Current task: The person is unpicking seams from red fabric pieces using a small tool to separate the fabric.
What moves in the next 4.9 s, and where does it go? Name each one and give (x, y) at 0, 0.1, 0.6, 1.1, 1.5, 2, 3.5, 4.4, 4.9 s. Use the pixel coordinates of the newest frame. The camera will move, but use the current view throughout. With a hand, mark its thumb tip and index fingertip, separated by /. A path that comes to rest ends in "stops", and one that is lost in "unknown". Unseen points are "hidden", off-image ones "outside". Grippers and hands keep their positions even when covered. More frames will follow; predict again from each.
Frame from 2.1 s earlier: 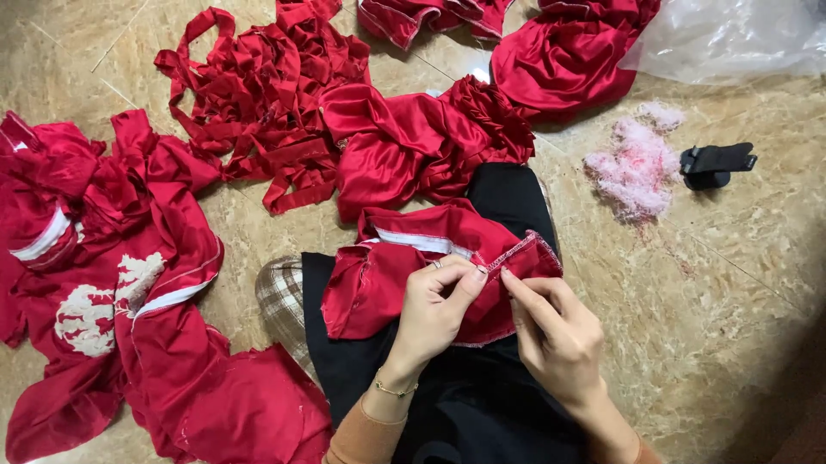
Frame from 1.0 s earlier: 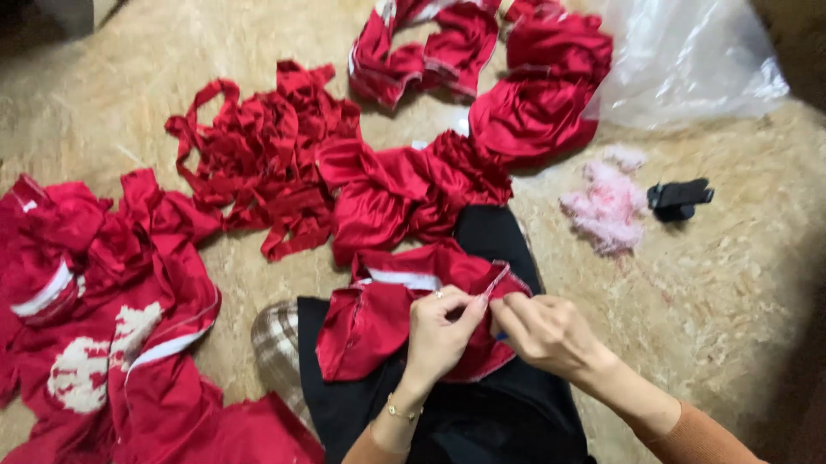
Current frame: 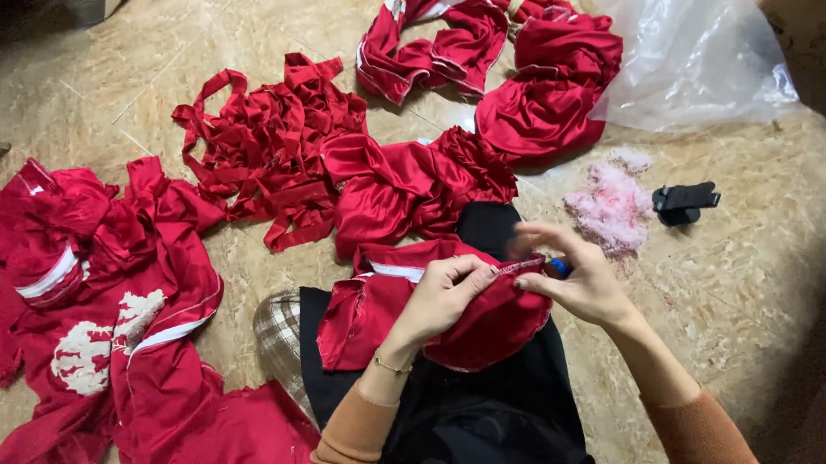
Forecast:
small blue seam ripper: (556, 267) (561, 274) (555, 314) hidden hidden hidden hidden hidden hidden
left hand: (491, 270)/(496, 288) (491, 269)/(485, 277) (489, 288)/(500, 290) (492, 296)/(495, 294) (495, 299)/(498, 295) (495, 300)/(499, 296) (494, 300)/(498, 302) (493, 299)/(498, 292) (487, 289)/(491, 283)
right hand: (511, 277)/(514, 227) (518, 268)/(521, 263) (525, 292)/(529, 285) (520, 312)/(513, 277) (521, 314)/(515, 281) (518, 311)/(513, 278) (513, 316)/(509, 280) (514, 310)/(509, 277) (525, 317)/(511, 273)

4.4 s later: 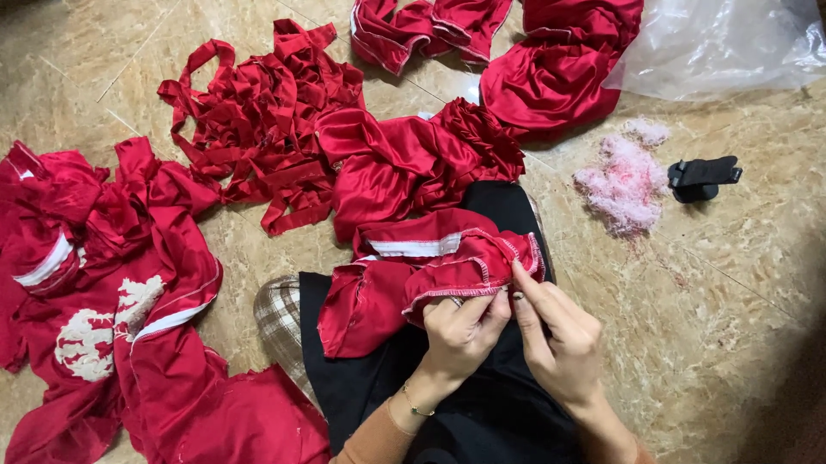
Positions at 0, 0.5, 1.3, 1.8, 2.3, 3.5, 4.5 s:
red fabric piece with white stripe: (430, 271) (429, 270) (428, 273) (428, 276) (425, 273) (425, 272) (409, 273)
small blue seam ripper: hidden hidden hidden hidden hidden (554, 306) (657, 266)
left hand: (497, 289)/(503, 282) (491, 278)/(495, 272) (490, 290)/(496, 270) (499, 289)/(506, 273) (497, 273)/(491, 264) (472, 265)/(465, 260) (463, 247)/(477, 219)
right hand: (519, 300)/(515, 265) (532, 306)/(517, 260) (512, 303)/(506, 303) (518, 315)/(509, 312) (521, 312)/(502, 308) (525, 297)/(526, 292) (604, 253)/(627, 256)

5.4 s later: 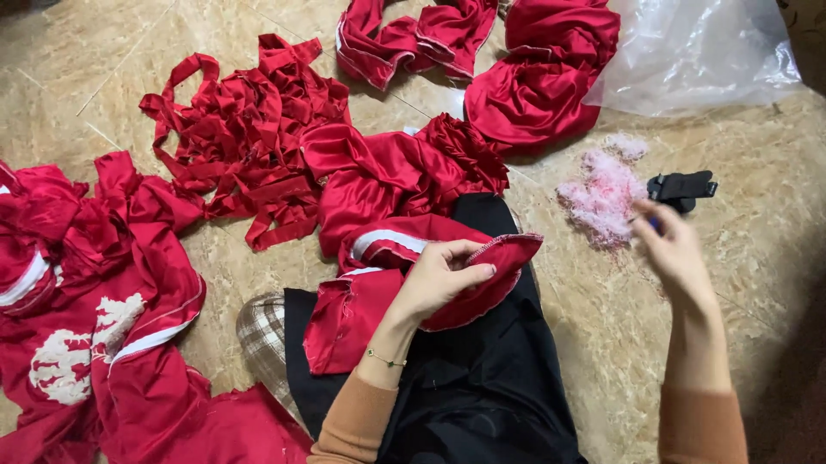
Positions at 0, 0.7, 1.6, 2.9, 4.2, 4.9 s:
small blue seam ripper: (653, 223) hidden hidden hidden (640, 241) hidden
left hand: (489, 272)/(496, 256) (491, 286)/(492, 272) (474, 270)/(480, 275) (482, 276)/(489, 277) (487, 295)/(482, 279) (473, 287)/(482, 289)
right hand: (634, 222)/(631, 200) (526, 251)/(520, 272) (507, 292)/(503, 262) (499, 276)/(496, 283) (614, 218)/(619, 224) (505, 314)/(491, 277)

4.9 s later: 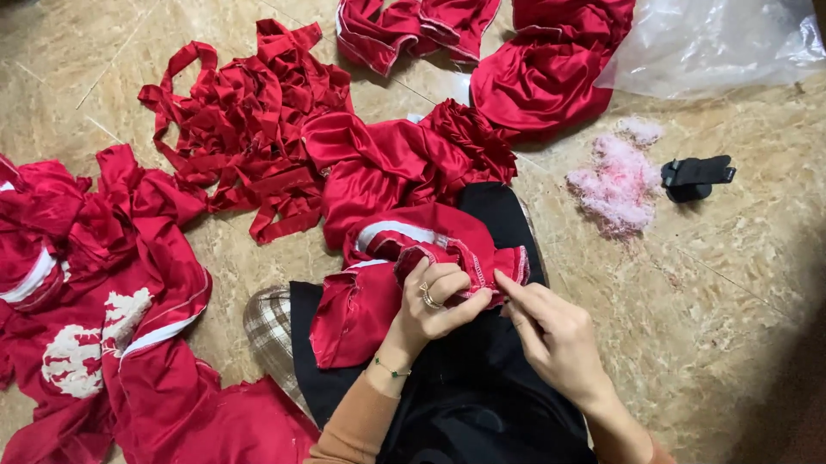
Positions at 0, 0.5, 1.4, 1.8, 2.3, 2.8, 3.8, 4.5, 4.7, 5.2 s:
small blue seam ripper: hidden hidden (541, 289) (533, 292) (620, 234) (561, 213) (523, 290) (544, 284) (526, 305) (629, 198)
left hand: (479, 287)/(488, 290) (483, 288)/(491, 293) (483, 292)/(490, 289) (477, 257)/(476, 261) (444, 236)/(453, 243) (477, 283)/(489, 275) (479, 272)/(491, 262) (482, 269)/(488, 270) (481, 265)/(489, 273) (434, 246)/(431, 217)
right hand: (512, 314)/(497, 277) (513, 314)/(496, 278) (514, 277)/(520, 285) (504, 288)/(509, 297) (593, 232)/(607, 201) (522, 206)/(521, 205) (510, 257)/(502, 259) (516, 274)/(515, 276) (501, 286)/(503, 285) (619, 197)/(627, 194)

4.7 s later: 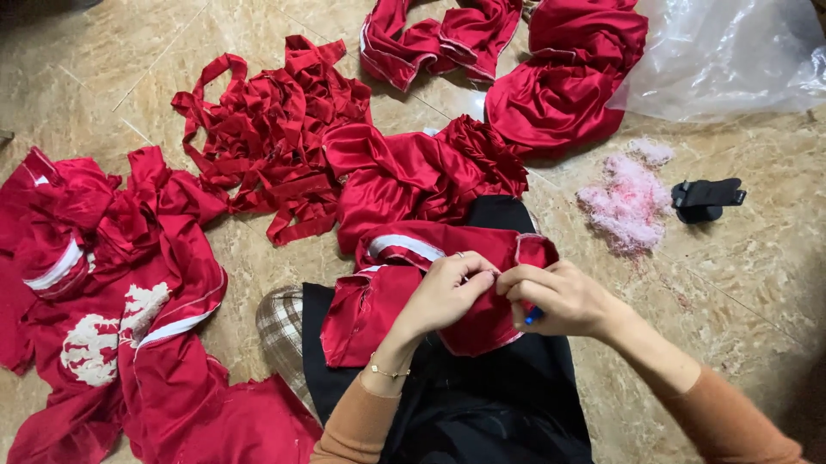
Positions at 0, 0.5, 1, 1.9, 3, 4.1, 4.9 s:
small blue seam ripper: (532, 316) (637, 221) (529, 284) (518, 299) stops
left hand: (490, 276)/(497, 284) (445, 255)/(443, 228) (490, 286)/(468, 218) (501, 296)/(480, 227) (505, 297)/(477, 229) (495, 296)/(504, 271) (498, 299)/(495, 253)
right hand: (509, 296)/(510, 295) (628, 219)/(636, 216) (535, 304)/(522, 263) (525, 312)/(514, 286) (522, 314)/(516, 288) stops

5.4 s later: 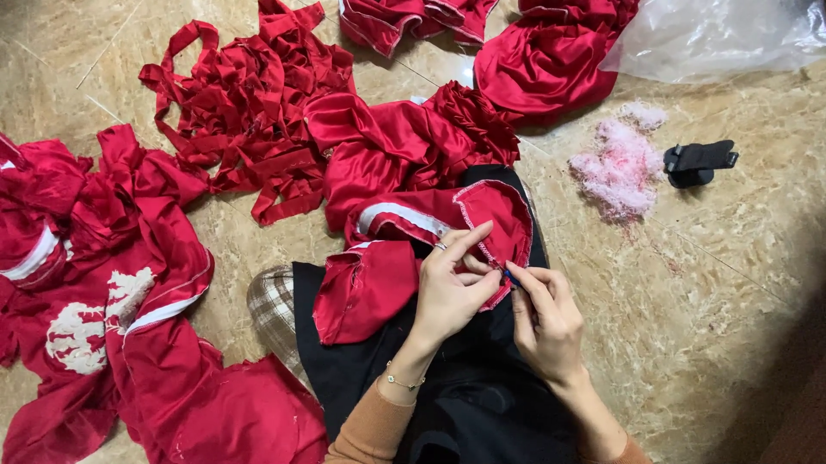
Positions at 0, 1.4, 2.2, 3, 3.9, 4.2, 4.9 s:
small blue seam ripper: (510, 277) (512, 278) (526, 253) (514, 273) stops
right hand: (516, 291)/(510, 265) (518, 294)/(513, 266) (530, 260)/(525, 237) (516, 281)/(509, 258) (521, 277)/(515, 251) (522, 282)/(512, 255) (523, 286)/(514, 254)

